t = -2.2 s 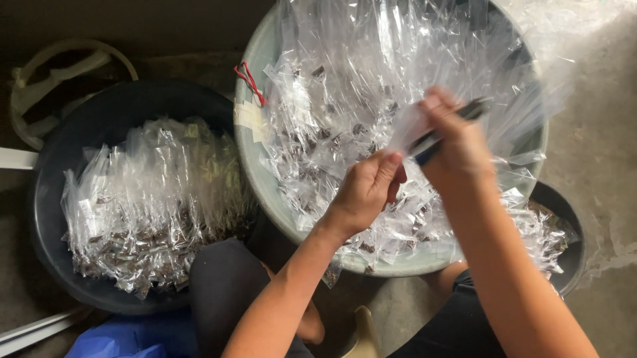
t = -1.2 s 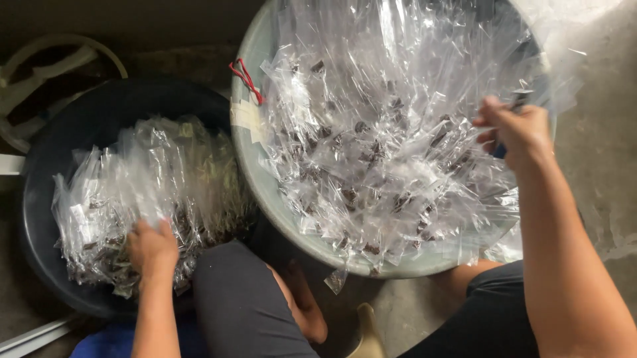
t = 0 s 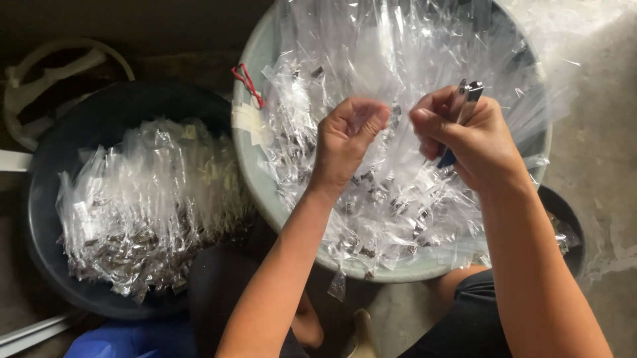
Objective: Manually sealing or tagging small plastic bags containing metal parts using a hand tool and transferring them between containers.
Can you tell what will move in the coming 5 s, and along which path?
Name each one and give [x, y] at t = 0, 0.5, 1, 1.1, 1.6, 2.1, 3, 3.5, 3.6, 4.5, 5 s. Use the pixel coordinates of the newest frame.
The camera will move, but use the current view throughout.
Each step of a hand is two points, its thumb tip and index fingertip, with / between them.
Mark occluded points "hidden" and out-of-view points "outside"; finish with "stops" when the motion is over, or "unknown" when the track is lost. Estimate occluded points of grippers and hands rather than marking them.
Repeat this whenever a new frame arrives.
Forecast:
metal stapler with blue end: [460, 119] [452, 131] [480, 123] [483, 128] [627, 137] [503, 132] [441, 135] [540, 109] [549, 122] [475, 127] [510, 115]
bundle of clear plastic bags: [400, 139] [394, 137] [416, 154] [419, 153] [516, 132] [442, 158] [397, 153] [252, 169] [153, 137] hidden hidden
left hand: [390, 111]/[384, 109] [393, 145]/[396, 139] [388, 163]/[408, 149] [397, 168]/[415, 147] [404, 152]/[396, 134] [411, 121]/[423, 112] [394, 167]/[391, 194] [252, 189]/[266, 188] [171, 190]/[164, 184] [385, 71]/[384, 79] [386, 69]/[382, 46]
right hand: [412, 114]/[419, 115] [409, 141]/[398, 120] [438, 126]/[421, 99] [437, 131]/[441, 130] [576, 103]/[591, 114] [454, 138]/[450, 99] [442, 96]/[401, 126] [541, 67]/[521, 93] [522, 95]/[522, 109] [448, 120]/[459, 119] [462, 104]/[457, 100]

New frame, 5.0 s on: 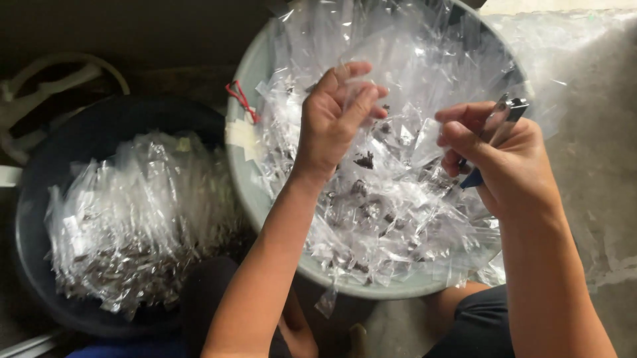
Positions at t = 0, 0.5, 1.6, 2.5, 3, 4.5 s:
metal stapler with blue end: [495, 137] [477, 149] [494, 161] [599, 154] [523, 150] [484, 137]
bundle of clear plastic bags: [383, 104] [389, 157] [423, 176] [505, 141] [455, 155] [415, 159]
left hand: [374, 92]/[370, 69] [356, 166]/[351, 171] [431, 221]/[435, 195] [366, 113]/[353, 105] [390, 106]/[383, 97] [402, 177]/[412, 207]
right hand: [447, 127]/[443, 122] [432, 135]/[435, 133] [441, 158]/[443, 163] [554, 131]/[551, 148] [472, 145]/[480, 155] [451, 112]/[454, 98]

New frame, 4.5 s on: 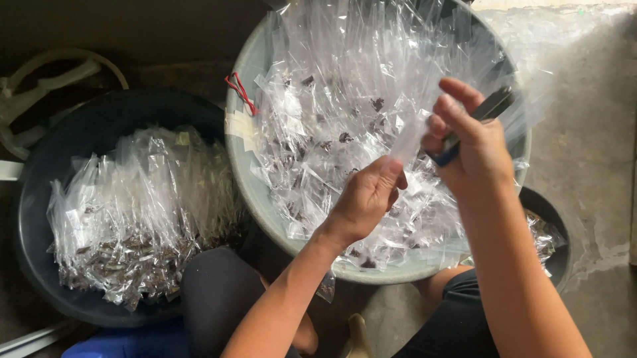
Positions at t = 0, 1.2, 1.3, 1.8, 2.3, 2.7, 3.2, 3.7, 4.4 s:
metal stapler with blue end: [474, 121] [362, 201] [360, 189] [360, 182] [477, 135] [472, 137] [462, 143] [481, 133] [539, 139]
bundle of clear plastic bags: [408, 144] [163, 203] [160, 211] hidden hidden hidden hidden hidden hidden
bundle of clear plastic bags: hidden hidden hidden hidden [412, 148] [409, 159] [403, 155] [409, 148] [429, 162]
left hand: [396, 161]/[405, 190] [169, 244]/[144, 235] [172, 252]/[149, 239] [323, 156]/[316, 119] [349, 126]/[353, 132] [344, 111]/[347, 106] [355, 104]/[361, 103] [386, 157]/[398, 143] [370, 186]/[363, 204]
right hand: [442, 98]/[445, 85] [347, 211]/[351, 214] [338, 202]/[346, 199] [351, 188]/[359, 185] [437, 131]/[439, 128] [426, 136]/[431, 135] [414, 136]/[415, 132] [436, 123]/[443, 122] [487, 134]/[499, 126]

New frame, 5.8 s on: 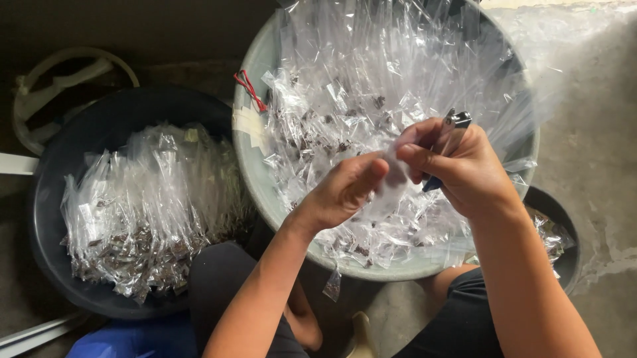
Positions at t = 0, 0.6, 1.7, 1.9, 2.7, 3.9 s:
metal stapler with blue end: [446, 147] [429, 149] [464, 126] [403, 182] [436, 166] [550, 149]
bundle of clear plastic bags: [392, 174] [383, 174] [362, 192] [122, 159] hidden hidden
large clump of clear plastic bags: hidden hidden hidden hidden [291, 102] [378, 97]
left hand: [376, 171]/[407, 179] [406, 187]/[399, 171] [316, 248]/[323, 250] [138, 210]/[144, 210] [278, 111]/[268, 88] [381, 80]/[367, 52]
right hand: [402, 153]/[431, 182] [379, 163]/[387, 150] [461, 93]/[453, 122] [383, 194]/[388, 205] [404, 161]/[399, 159] [505, 130]/[507, 128]

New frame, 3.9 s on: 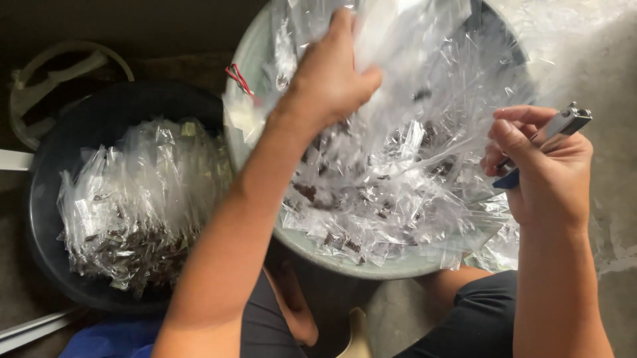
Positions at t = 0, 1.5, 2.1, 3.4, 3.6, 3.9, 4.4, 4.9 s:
metal stapler with blue end: [543, 143] [462, 136] [447, 135] [432, 141] [437, 139] [434, 142] [425, 148] [517, 139]
bundle of clear plastic bags: [443, 154] [397, 142] [383, 155] [377, 160] [378, 152] [378, 163] [375, 160] [432, 171]
left hand: [371, 71]/[356, 42] [375, 115]/[362, 87] [314, 119]/[306, 104] [368, 178]/[341, 113] [347, 157]/[329, 109] [364, 169]/[347, 119] [361, 160]/[346, 119] [412, 221]/[413, 207]
right hand: [498, 123]/[500, 121] [416, 135]/[413, 104] [397, 128]/[407, 121] [395, 133]/[394, 126] [394, 129]/[399, 124] [387, 140]/[395, 133] [380, 157]/[380, 134] [467, 133]/[481, 113]

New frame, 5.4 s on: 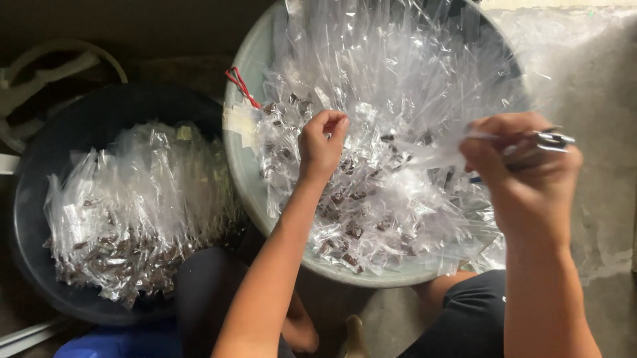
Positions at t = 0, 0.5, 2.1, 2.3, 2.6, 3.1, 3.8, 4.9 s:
metal stapler with blue end: [523, 154] [447, 162] hidden [487, 158] [452, 153] [429, 150] [440, 145] [466, 157]
bundle of clear plastic bags: [438, 151] [383, 178] [87, 207] hidden hidden hidden hidden hidden
bundle of clear plastic bags: hidden hidden hidden hidden hidden hidden [358, 143] [395, 181]
left hand: [344, 121]/[347, 120] [372, 185]/[373, 158] [133, 212]/[97, 214] [153, 223]/[124, 221] [156, 171]/[135, 165] [394, 134]/[380, 123] [352, 113]/[343, 107] [373, 158]/[382, 144]
right hand: [465, 146]/[479, 138] [399, 162]/[423, 196] unknown

